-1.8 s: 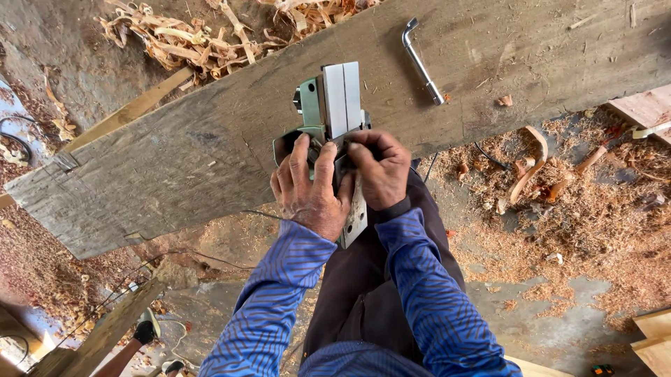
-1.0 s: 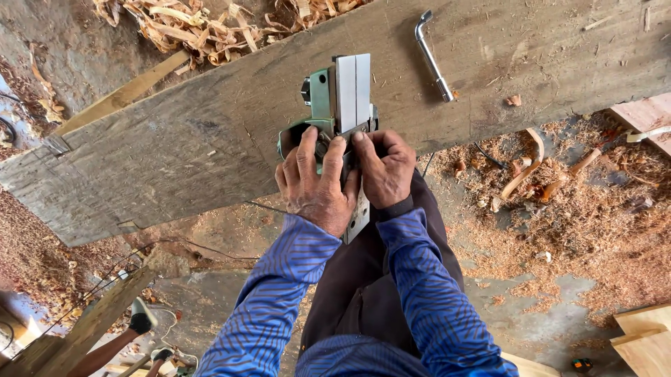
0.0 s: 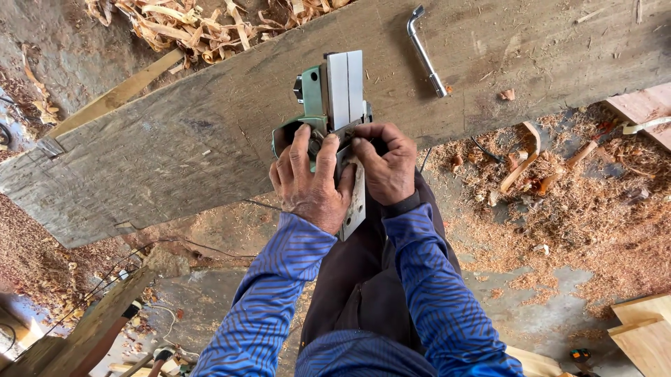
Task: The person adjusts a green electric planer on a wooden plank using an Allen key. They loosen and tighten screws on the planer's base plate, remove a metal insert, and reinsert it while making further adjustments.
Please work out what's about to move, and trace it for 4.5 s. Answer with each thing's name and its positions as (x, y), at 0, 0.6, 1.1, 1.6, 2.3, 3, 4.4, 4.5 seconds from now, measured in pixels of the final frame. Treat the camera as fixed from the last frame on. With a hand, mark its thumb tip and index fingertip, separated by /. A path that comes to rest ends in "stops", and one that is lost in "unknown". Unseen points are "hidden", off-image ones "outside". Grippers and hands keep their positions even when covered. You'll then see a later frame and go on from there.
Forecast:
green electric planer: (334, 143) (335, 141) (335, 143) (334, 143) (333, 142) (338, 139) (352, 136) (352, 135)
small dark bolt: (350, 133) (351, 130) hidden hidden (350, 133) (454, 61) (461, 63) (461, 63)
left hand: (351, 165)/(332, 136) (350, 163)/(332, 135) (350, 166)/(332, 135) (349, 164)/(332, 136) (351, 165)/(332, 136) (352, 164)/(332, 134) (364, 162)/(339, 129) (364, 161)/(339, 128)
right hand: (356, 138)/(357, 133) (358, 136)/(359, 127) (351, 135)/(355, 134) (349, 134)/(355, 134) (356, 134)/(361, 132) (451, 67)/(466, 58) (375, 134)/(379, 119) (375, 134)/(378, 120)

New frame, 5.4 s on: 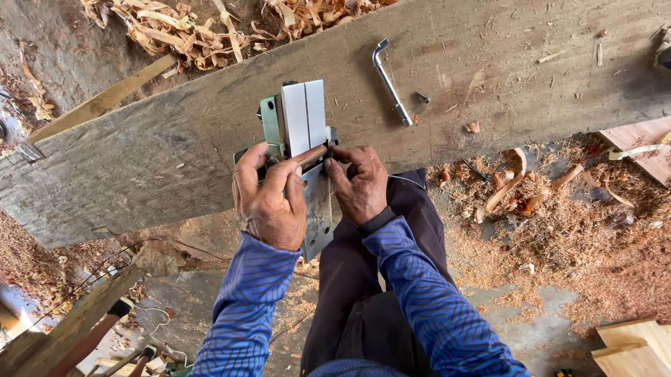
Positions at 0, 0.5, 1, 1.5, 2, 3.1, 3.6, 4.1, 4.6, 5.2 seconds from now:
slotted metal blade clamp plate: (310, 157) (309, 157) (354, 130) (459, 89) stops
left hand: (297, 176)/(292, 163) (294, 167)/(288, 164) (335, 141)/(309, 112) (288, 163)/(253, 124) (292, 163)/(258, 128) (290, 171)/(259, 126) (289, 171)/(261, 127) (287, 166)/(260, 129) stops
right hand: (330, 163)/(336, 148) (328, 156)/(329, 145) (379, 134)/(395, 128) (478, 108)/(503, 101) (322, 158)/(324, 149) (326, 148)/(333, 148) (325, 152)/(333, 149) (325, 151)/(333, 152) (327, 146)/(336, 150) (326, 146)/(332, 156)

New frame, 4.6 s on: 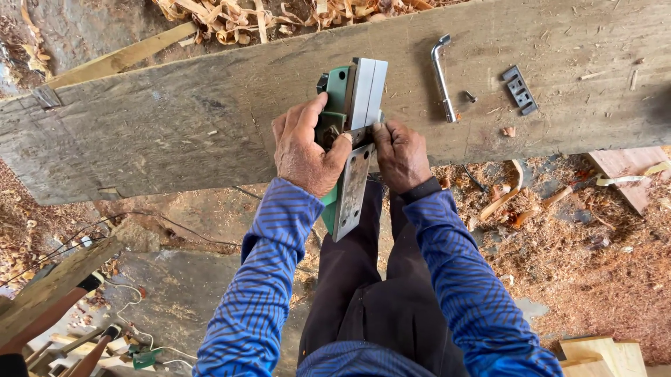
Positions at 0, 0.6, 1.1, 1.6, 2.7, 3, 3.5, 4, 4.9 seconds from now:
green electric planer: (348, 145) (347, 145) (343, 145) (339, 145) (342, 154) (334, 154) (336, 152) (335, 151) (332, 146)
L-shaped chrome socket key: (441, 80) (441, 80) (441, 80) (441, 80) (441, 80) (441, 80) (441, 80) (441, 80) (432, 116)
left hand: (341, 139)/(322, 97) (344, 137)/(323, 96) (342, 130)/(321, 95) (327, 120)/(319, 95) (332, 145)/(312, 96) (326, 147)/(311, 101) (340, 149)/(309, 94) (335, 146)/(306, 92) (326, 145)/(299, 91)
right hand: (374, 129)/(380, 134) (374, 128)/(377, 139) (352, 138)/(358, 140) (352, 132)/(355, 135) outside (381, 153)/(378, 139) (371, 132)/(364, 146) (371, 129)/(363, 141) (429, 109)/(420, 118)

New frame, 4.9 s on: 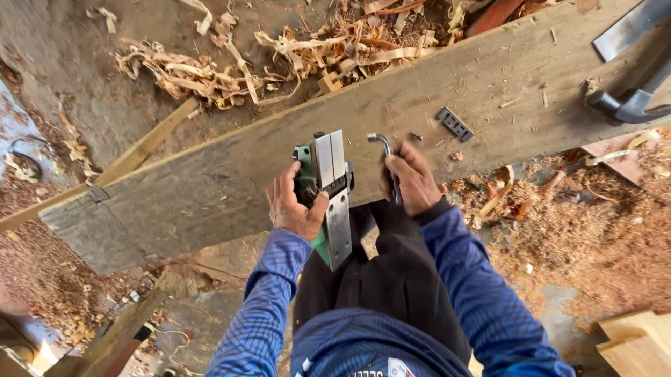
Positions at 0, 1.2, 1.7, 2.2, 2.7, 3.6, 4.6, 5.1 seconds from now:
green electric planer: (328, 196) (315, 187) (317, 183) (318, 185) (314, 176) (315, 183) stops
L-shaped chrome socket key: (392, 163) (343, 186) (333, 194) (339, 191) (340, 192) (342, 192) (346, 187) (339, 187)
left hand: (324, 196)/(298, 164) (319, 188)/(293, 154) stops
right hand: (389, 158)/(386, 164) (353, 180)/(348, 200) (343, 176)/(336, 195) (350, 175)/(338, 193) (342, 172)/(341, 190) (351, 188)/(348, 178) (366, 172)/(353, 192) (356, 171)/(345, 191)

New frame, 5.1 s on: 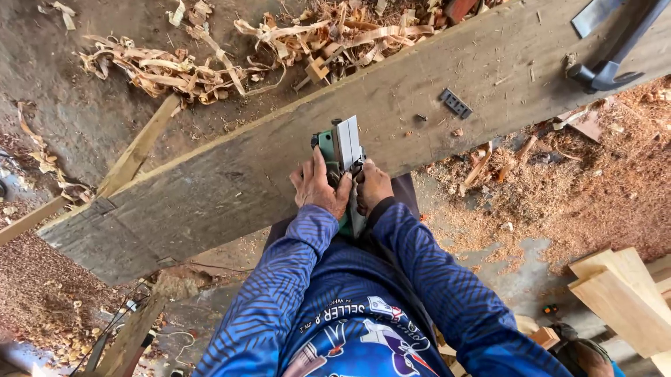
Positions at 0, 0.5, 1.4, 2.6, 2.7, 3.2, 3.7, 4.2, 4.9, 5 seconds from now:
L-shaped chrome socket key: (358, 176) (359, 174) (364, 177) (367, 192) (365, 183) (369, 196) (365, 176) (365, 183) (365, 194) (365, 197)
right hand: (371, 160)/(362, 179) (370, 162)/(364, 183) (366, 177)/(370, 180) (373, 170)/(368, 161) (372, 171)/(368, 161) (371, 172)/(366, 165) (370, 166)/(368, 165) (381, 163)/(380, 158) (367, 167)/(366, 173) (367, 169)/(368, 171)

